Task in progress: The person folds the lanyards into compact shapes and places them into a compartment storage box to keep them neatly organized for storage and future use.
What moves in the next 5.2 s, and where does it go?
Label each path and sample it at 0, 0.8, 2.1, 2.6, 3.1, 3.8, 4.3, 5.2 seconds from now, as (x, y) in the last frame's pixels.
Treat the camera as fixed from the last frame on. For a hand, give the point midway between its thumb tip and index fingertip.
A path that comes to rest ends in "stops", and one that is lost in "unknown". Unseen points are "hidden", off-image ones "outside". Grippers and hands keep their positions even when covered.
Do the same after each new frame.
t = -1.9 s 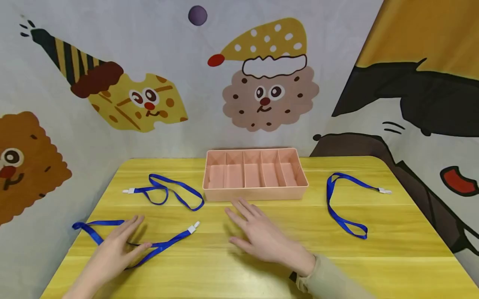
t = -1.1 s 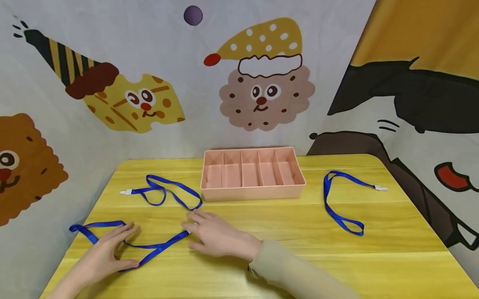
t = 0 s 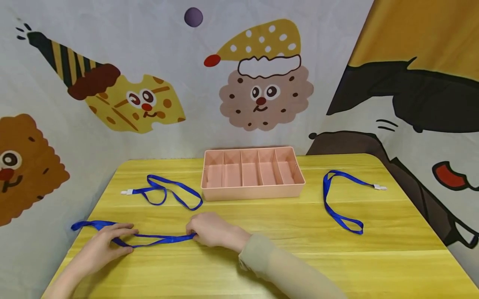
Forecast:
blue lanyard with white clip: (135, 238) (163, 233) (234, 220) (235, 220) (235, 220) (236, 207) (239, 200) (248, 215)
left hand: (136, 243) (159, 237) (222, 224) (215, 222) (212, 224) (209, 212) (206, 207) (222, 222)
right hand: (193, 240) (225, 230) (296, 216) (298, 216) (299, 217) (304, 198) (306, 185) (310, 180)

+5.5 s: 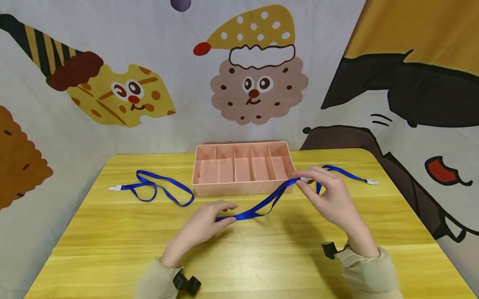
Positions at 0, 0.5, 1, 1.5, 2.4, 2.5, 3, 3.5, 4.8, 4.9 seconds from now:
blue lanyard with white clip: (244, 215) (257, 217) (245, 197) (240, 192) (232, 191) (234, 193) (238, 196) (237, 192) (241, 191) (242, 191)
left hand: (237, 213) (262, 219) (244, 206) (234, 198) (229, 194) (232, 196) (239, 197) (237, 192) (240, 192) (242, 193)
right hand: (298, 181) (305, 178) (317, 169) (313, 170) (290, 203) (288, 205) (275, 197) (253, 188) (246, 185) (248, 183)

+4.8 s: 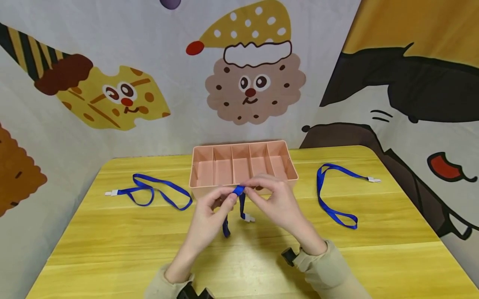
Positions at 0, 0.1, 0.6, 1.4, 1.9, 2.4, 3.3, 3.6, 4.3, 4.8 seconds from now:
blue lanyard with white clip: (239, 194) (240, 194) (247, 197) (251, 199) (242, 205) (236, 207) (234, 214) (233, 214) (252, 199) (257, 201)
left hand: (238, 196) (240, 197) (249, 202) (253, 203) (242, 196) (239, 196) (235, 196) (236, 197) (257, 206) (260, 208)
right hand: (244, 188) (246, 186) (257, 179) (260, 178) (246, 190) (244, 191) (239, 197) (239, 199) (266, 178) (276, 170)

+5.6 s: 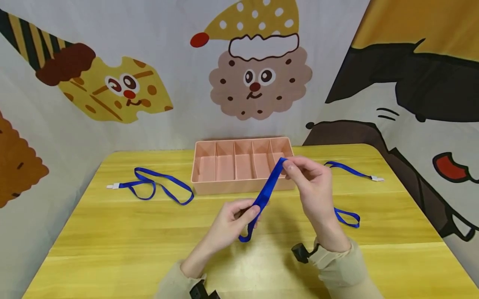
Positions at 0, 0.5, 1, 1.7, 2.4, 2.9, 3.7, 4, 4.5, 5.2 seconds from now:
left hand: (264, 212) (265, 206) (265, 208) (263, 210) (267, 205) (267, 206) (267, 206) (260, 203) stops
right hand: (286, 164) (288, 160) (287, 159) (290, 159) (290, 159) (291, 160) (276, 169) (280, 165) (281, 162) (280, 160)

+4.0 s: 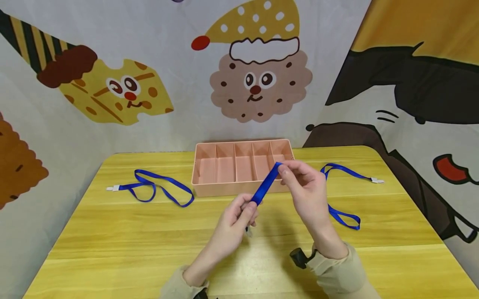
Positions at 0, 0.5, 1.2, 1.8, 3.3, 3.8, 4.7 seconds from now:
blue lanyard with white clip: (259, 195) (261, 196) (258, 195) (252, 196) (246, 198) (239, 195) (231, 196)
left hand: (260, 205) (261, 206) (257, 204) (253, 202) (247, 198) (241, 195) (233, 189)
right hand: (281, 168) (281, 164) (280, 163) (268, 173) (263, 177) (259, 180) (239, 195)

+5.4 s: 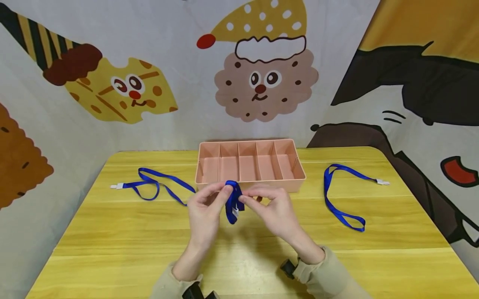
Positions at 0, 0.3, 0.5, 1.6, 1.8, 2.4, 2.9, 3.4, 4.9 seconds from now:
blue lanyard with white clip: (234, 199) (254, 201) (259, 205) (234, 200) (233, 201) (233, 202) (236, 204) (234, 206) (249, 191)
left hand: (234, 188) (255, 202) (262, 207) (229, 187) (229, 188) (231, 188) (235, 188) (237, 189) (245, 193)
right hand: (242, 198) (271, 175) (273, 174) (240, 202) (240, 203) (237, 203) (239, 203) (236, 205) (251, 190)

